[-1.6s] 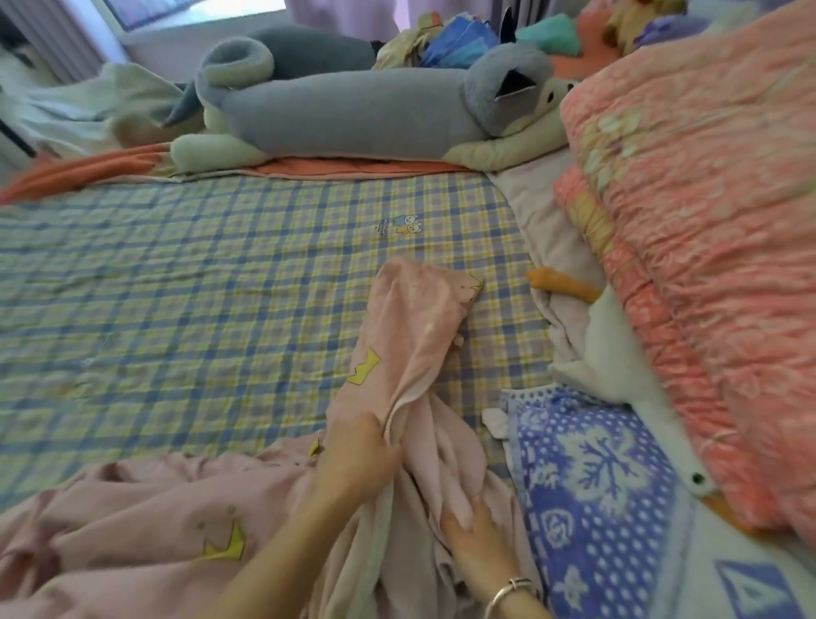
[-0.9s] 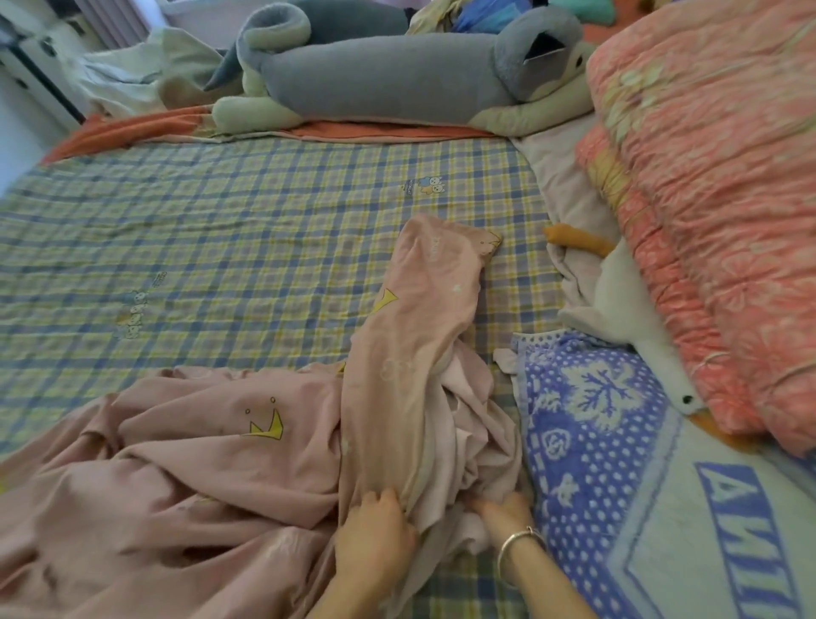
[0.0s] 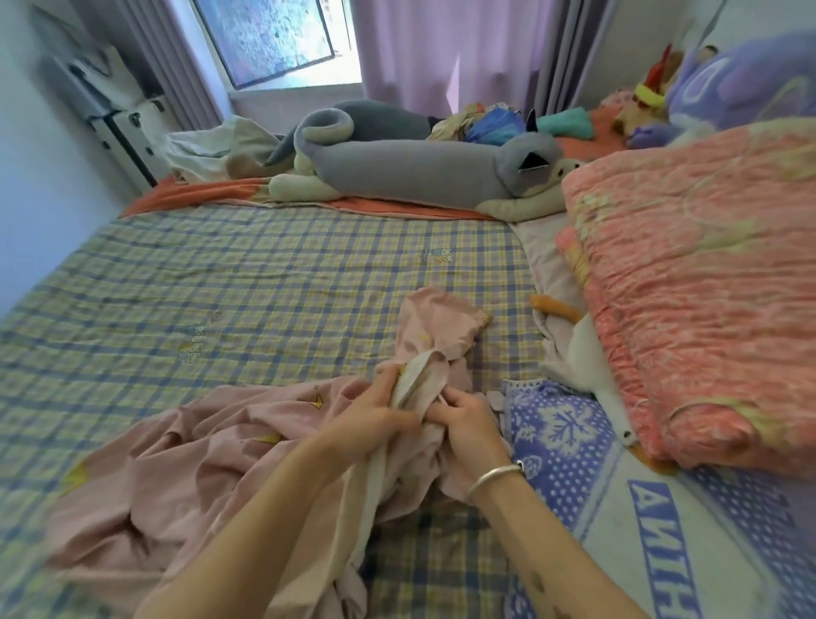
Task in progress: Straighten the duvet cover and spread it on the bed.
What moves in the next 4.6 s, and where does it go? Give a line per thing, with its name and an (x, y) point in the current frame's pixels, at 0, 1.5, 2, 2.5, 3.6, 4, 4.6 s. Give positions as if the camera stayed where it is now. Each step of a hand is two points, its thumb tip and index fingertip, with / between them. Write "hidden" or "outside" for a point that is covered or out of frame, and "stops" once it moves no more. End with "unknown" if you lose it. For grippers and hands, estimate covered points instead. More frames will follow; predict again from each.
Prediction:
pink duvet cover with yellow crowns: (300, 453) (297, 503) (331, 521) (266, 547) outside outside (232, 602)
left hand: (429, 425)/(431, 374) (488, 432)/(467, 393) (328, 507)/(332, 502) (290, 441)/(288, 448) (381, 576)/(389, 566) (395, 492)/(396, 520) (361, 534)/(393, 502)

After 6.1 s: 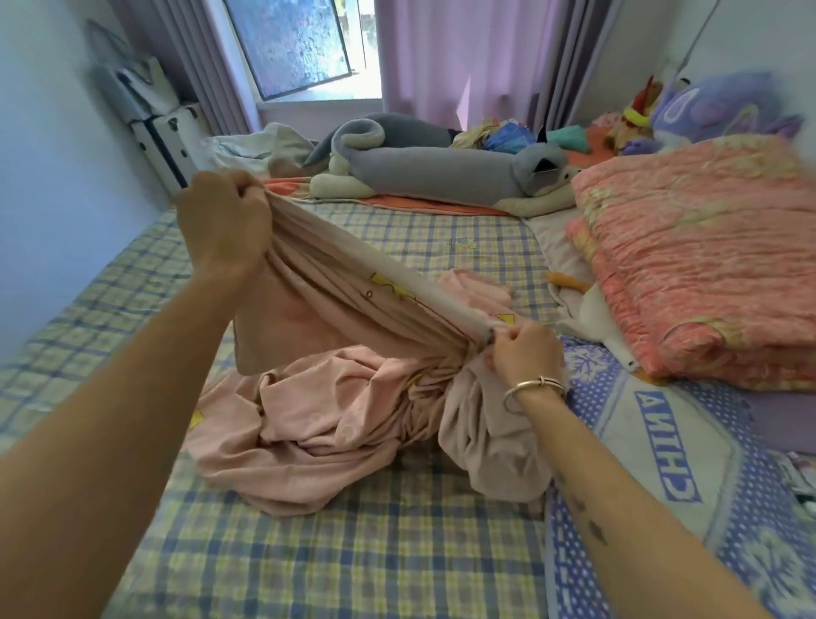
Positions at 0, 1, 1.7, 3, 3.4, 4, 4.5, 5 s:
pink duvet cover with yellow crowns: (376, 370) (413, 362) (378, 391) (377, 371) (373, 384) (384, 401) (374, 414) (394, 410)
left hand: (241, 181)/(259, 178) (430, 181)/(425, 187) (427, 379)/(421, 357) (403, 301)/(410, 294) (384, 321)/(382, 308) (352, 335)/(357, 331) (274, 308)/(266, 285) (492, 353)/(490, 335)
right hand: (509, 326)/(507, 337) (522, 299)/(520, 316) (465, 347)/(465, 356) unknown

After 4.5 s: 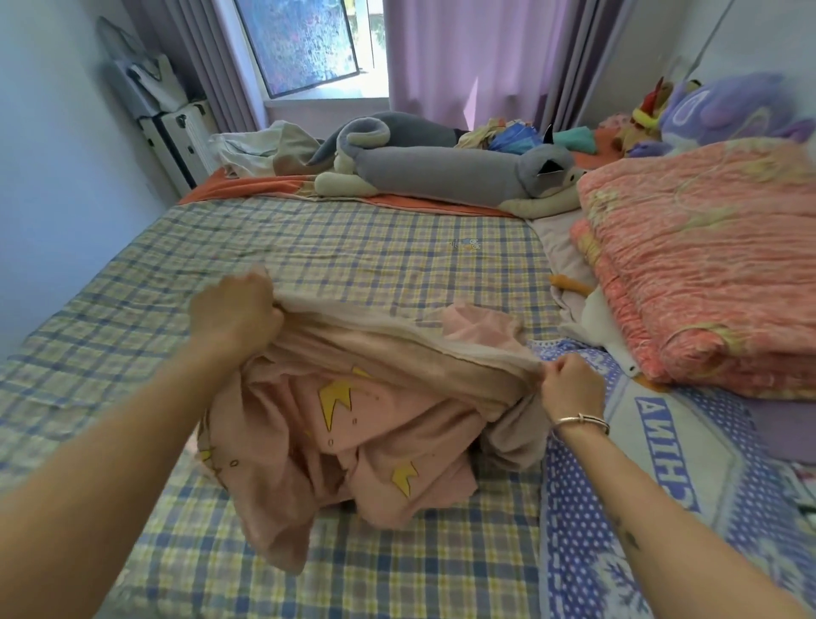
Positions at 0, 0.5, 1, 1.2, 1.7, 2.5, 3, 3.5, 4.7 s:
pink duvet cover with yellow crowns: (363, 415) (385, 411) (393, 389) (400, 409) (397, 408) (402, 409) (380, 414) (379, 408) (400, 399)
left hand: (264, 305)/(257, 282) (485, 355)/(484, 336) (349, 196)/(347, 192) (366, 300)/(358, 255) (455, 336)/(448, 337) (419, 281)/(386, 290) (406, 289)/(383, 296) (403, 243)/(380, 257) (493, 349)/(487, 320)
right hand: (549, 360)/(557, 370) (496, 348)/(499, 357) (541, 350)/(547, 362) (518, 307)/(519, 316) (498, 327)/(501, 335) (432, 350)/(440, 337) (422, 345)/(420, 341) (431, 368)/(444, 342) (494, 314)/(484, 309)

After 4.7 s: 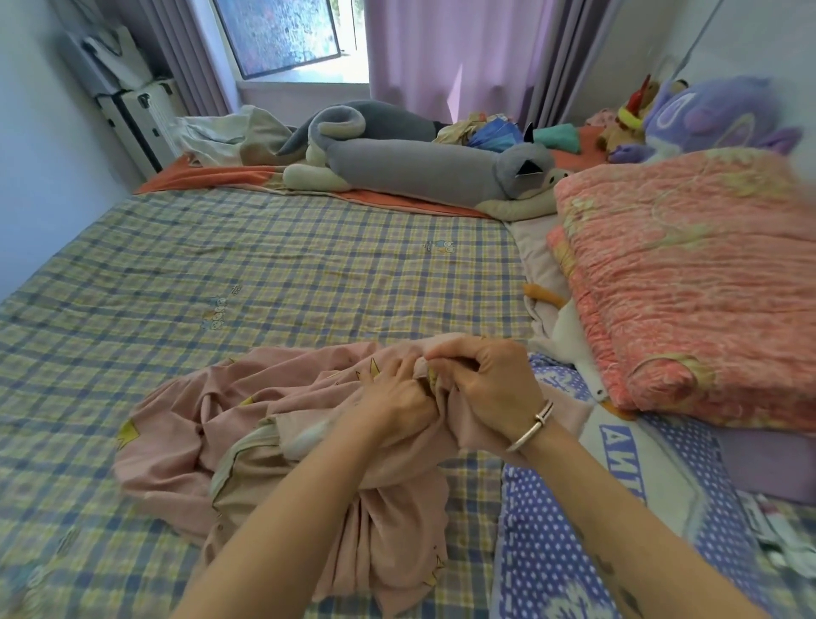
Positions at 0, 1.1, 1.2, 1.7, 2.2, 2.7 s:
pink duvet cover with yellow crowns: (325, 453) (337, 466) (338, 467) (333, 460) (319, 467) (312, 473)
left hand: (440, 388)/(438, 352) (440, 349)/(453, 380) (434, 349)/(449, 377) (445, 354)/(433, 391) (447, 367)/(419, 406) (438, 388)/(399, 412)
right hand: (432, 360)/(422, 353) (432, 366)/(435, 368) (429, 373)/(434, 373) (438, 391)/(433, 394) (470, 390)/(469, 408) (461, 399)/(457, 428)

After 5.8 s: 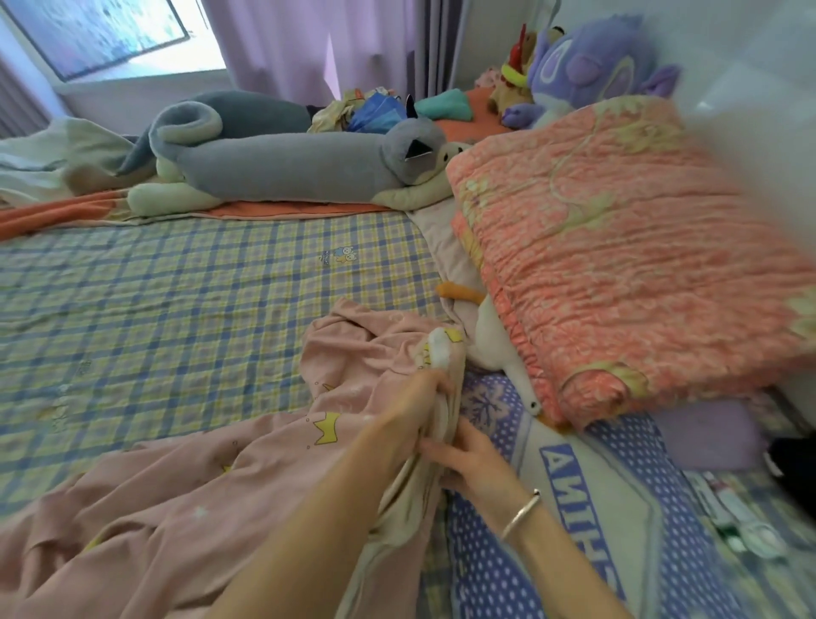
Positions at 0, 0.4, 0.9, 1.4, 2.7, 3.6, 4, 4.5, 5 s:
pink duvet cover with yellow crowns: (268, 491) (294, 546) outside outside outside outside outside outside outside
left hand: (447, 386)/(451, 391) (568, 585)/(519, 508) (668, 522)/(672, 539) outside outside outside outside outside outside
right hand: (412, 434)/(410, 414) (576, 365)/(575, 366) outside outside outside outside outside outside outside

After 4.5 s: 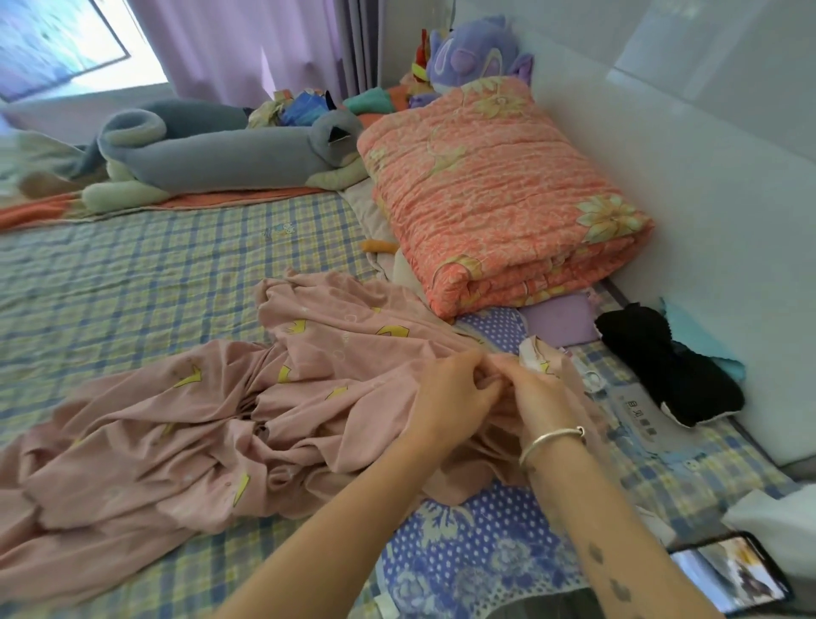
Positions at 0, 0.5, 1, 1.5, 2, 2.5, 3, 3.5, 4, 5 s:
pink duvet cover with yellow crowns: (306, 415) (296, 423) (285, 434) (282, 431) (290, 428) (289, 429) (285, 436) (281, 435) (282, 432) (280, 423)
left hand: (495, 376)/(495, 382) (409, 374)/(420, 365) (407, 387)/(417, 389) (385, 398)/(392, 385) (434, 397)/(409, 413) (449, 419)/(448, 425) (423, 377)/(418, 378) (362, 375)/(361, 377) (421, 377)/(416, 377) (424, 391)/(429, 380)
right hand: (486, 363)/(484, 375) (508, 346)/(522, 358) (431, 389)/(430, 361) (458, 360)/(451, 354) (474, 346)/(462, 343) (515, 357)/(492, 352) (495, 360)/(476, 354) (448, 353)/(438, 352) (461, 335)/(457, 338) (463, 357)/(464, 356)

